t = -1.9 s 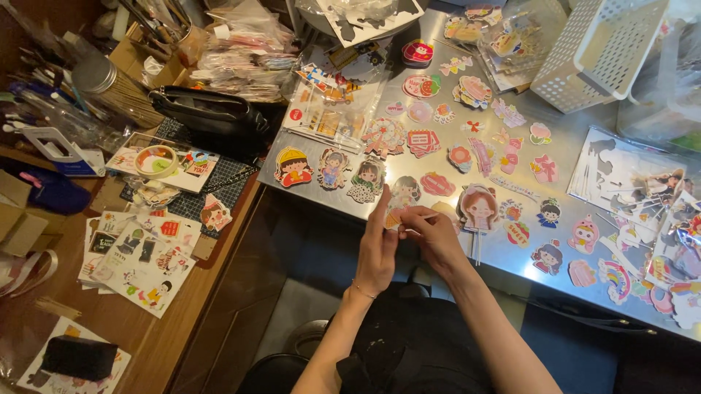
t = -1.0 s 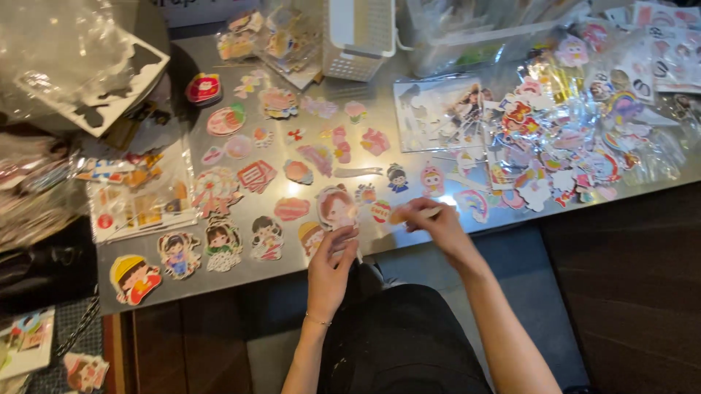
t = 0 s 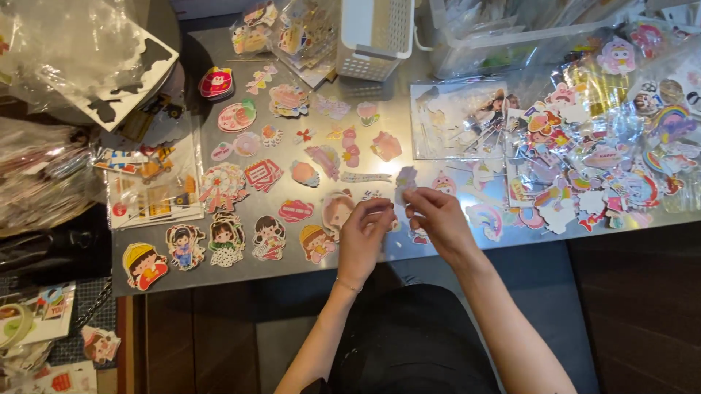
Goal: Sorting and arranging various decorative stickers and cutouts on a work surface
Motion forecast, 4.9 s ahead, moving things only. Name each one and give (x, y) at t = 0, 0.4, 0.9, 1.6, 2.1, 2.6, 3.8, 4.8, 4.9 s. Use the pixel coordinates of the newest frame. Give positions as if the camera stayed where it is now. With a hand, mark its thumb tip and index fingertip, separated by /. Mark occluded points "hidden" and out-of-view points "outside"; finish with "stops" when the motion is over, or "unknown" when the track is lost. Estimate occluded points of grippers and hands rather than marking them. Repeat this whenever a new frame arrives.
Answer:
lavender paper cutout: (406, 181) (343, 218) (330, 110) (345, 107) stops
clear plastic bag of cartoon cutouts: hidden hidden hidden hidden hidden (621, 141) (599, 185) (622, 194) (625, 193)
left hand: (392, 210)/(389, 200) (349, 247)/(348, 244) (261, 262)/(267, 258) (341, 212)/(342, 209) (546, 224)/(543, 212) (597, 201)/(593, 174) (586, 203)/(571, 190) (591, 193)/(581, 192) (600, 192)/(587, 187)
right hand: (408, 195)/(403, 198) (351, 231)/(352, 228) (345, 109)/(348, 110) (458, 129)/(427, 148) (631, 187)/(637, 184) (631, 134)/(637, 135) outside (687, 185)/(654, 187) (687, 187)/(659, 188)

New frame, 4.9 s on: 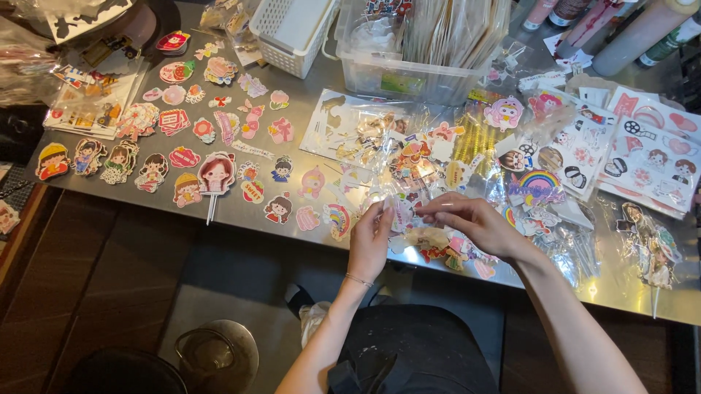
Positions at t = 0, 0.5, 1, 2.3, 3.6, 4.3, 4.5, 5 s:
clear plastic bag of cartoon cutouts: (403, 213) (397, 209) (399, 205) (219, 175) (162, 146) (122, 165) (118, 165) (129, 157)
pale pink rounded cutout: hidden hidden hidden (237, 160) (161, 96) (269, 88) (265, 81) (287, 99)
left hand: (391, 208)/(395, 206) (383, 203)/(390, 197) (381, 204)/(387, 197) (230, 171)/(223, 169) (166, 142)/(166, 138) (115, 163)/(122, 154) (110, 166)/(117, 156) (118, 157)/(126, 147)
right hand: (434, 215)/(417, 211) (431, 211)/(413, 206) (435, 206)/(417, 200) (242, 158)/(241, 154) (171, 102)/(171, 94) (274, 80)/(281, 78) (270, 76)/(272, 72) (292, 98)/(293, 95)

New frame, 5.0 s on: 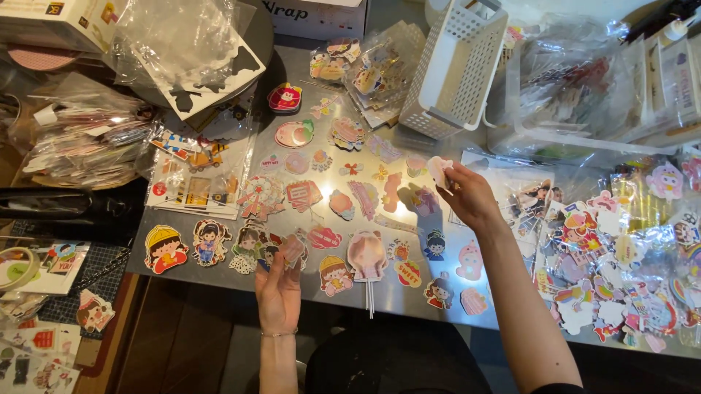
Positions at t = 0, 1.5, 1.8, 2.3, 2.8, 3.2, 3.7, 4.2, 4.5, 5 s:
clear plastic bag of cartoon cutouts: (282, 253) (283, 258) (333, 259) (379, 272) (280, 281) (246, 276) (285, 250) (310, 231) (313, 225) (280, 241)
pale pink rounded cutout: (440, 171) (345, 129) (345, 129) (345, 129) (345, 129) (345, 129) (345, 129) (345, 129) (345, 129) hidden
pink striped cutout: hidden (305, 249) (354, 265) (405, 277) (367, 141) (356, 115) hidden hidden hidden hidden
pink cake-shaped cutout: hidden hidden hidden hidden (301, 279) (267, 273) (307, 252) (332, 231) (335, 222) (348, 128)
left hand: (278, 258)/(269, 237) (271, 261)/(276, 256) (324, 257)/(326, 253) (397, 279)/(382, 255) (291, 288)/(276, 266) (256, 281)/(243, 263) (295, 254)/(283, 239) (323, 233)/(308, 223) (328, 226)/(311, 217) (290, 237)/(270, 231)
right hand: (445, 169)/(443, 165) (371, 148)/(357, 147) (374, 260)/(366, 255) (415, 275)/(415, 269) (372, 140)/(373, 143) (363, 111)/(363, 113) (319, 228)/(318, 220) (337, 225)/(336, 222) (334, 223)/(334, 214) (358, 123)/(360, 122)

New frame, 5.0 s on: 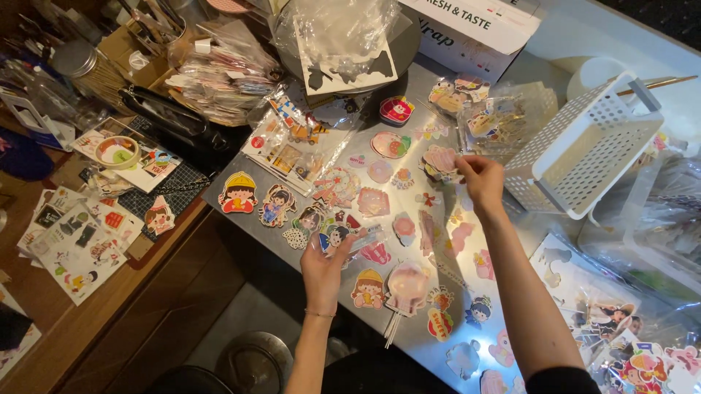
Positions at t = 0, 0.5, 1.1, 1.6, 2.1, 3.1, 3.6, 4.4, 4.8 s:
clear plastic bag of cartoon cutouts: (341, 235) (327, 243) (341, 255) (336, 269) (340, 264) (364, 251) (356, 254) (241, 278) (240, 250)
long narrow white text banner cutout: (368, 238) (358, 249) (365, 272) (498, 276) (448, 274) stops
light blue and pink cutout: hidden hidden hidden (351, 289) (356, 282) (379, 271) (374, 274) (414, 211) (507, 184)
left hand: (352, 237)/(336, 222) (348, 244)/(333, 227) (351, 264)/(342, 249) (344, 280)/(337, 264) (349, 272)/(339, 258) (371, 261)/(363, 243) (362, 262)/(354, 246) (247, 290)/(243, 270) (244, 268)/(252, 252)
right hand: (454, 158)/(456, 158) (438, 176)/(430, 180) (381, 269)/(382, 262) (520, 258)/(528, 244) (436, 261)/(438, 256) (455, 268)/(459, 262) (390, 277)/(391, 269) (425, 212)/(423, 220) (515, 193)/(514, 197)

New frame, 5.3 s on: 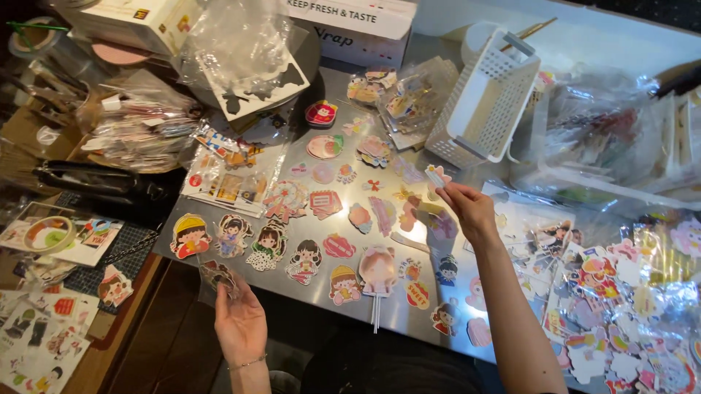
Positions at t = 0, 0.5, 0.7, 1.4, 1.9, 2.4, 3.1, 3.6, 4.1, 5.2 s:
clear plastic bag of cartoon cutouts: (218, 279) (241, 266) (247, 263) (194, 240) (272, 267) (290, 332) outside (205, 361) (184, 347) (211, 301)
light blue and pink cutout: (438, 177) (488, 205) (485, 218) (546, 254) (532, 319) (483, 283) (331, 353) (231, 345) hidden (318, 231)
left hand: (221, 289)/(220, 273) (242, 280)/(242, 264) (243, 273)/(245, 260) (202, 271)/(202, 256) (266, 279)/(270, 262) (297, 340)/(284, 331) outside (209, 360)/(212, 348) (183, 352)/(184, 343) (215, 302)/(218, 292)
right hand: (450, 189)/(448, 187) (499, 219)/(499, 216) (494, 230)/(494, 227) (558, 272)/(558, 269) (542, 335)/(542, 335) (493, 304)/(485, 292) (347, 373)/(346, 358) (218, 369)/(228, 353) (216, 336)/(217, 327) (317, 243)/(316, 239)

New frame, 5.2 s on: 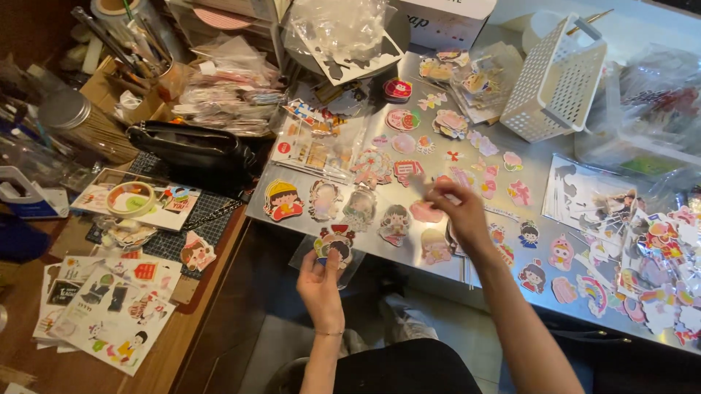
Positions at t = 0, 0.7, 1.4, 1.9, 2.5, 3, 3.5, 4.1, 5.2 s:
clear plastic bag of cartoon cutouts: (330, 252) (316, 225) (329, 214) (297, 241) (344, 224) (319, 125) (319, 125) hidden hidden
light blue and pink cutout: (423, 188) (443, 121) stops
left hand: (332, 252)/(327, 246) (317, 231)/(309, 226) (320, 218)/(318, 210) outside outside (260, 339)/(268, 320) (343, 285)/(334, 260) (683, 340)/(691, 326) outside/(700, 332)
right hand: (429, 197)/(427, 193) (452, 123)/(458, 122) (365, 202)/(350, 204) (316, 230)/(319, 224) (361, 215)/(362, 211) (338, 151)/(331, 149) (651, 277)/(607, 263) outside outside

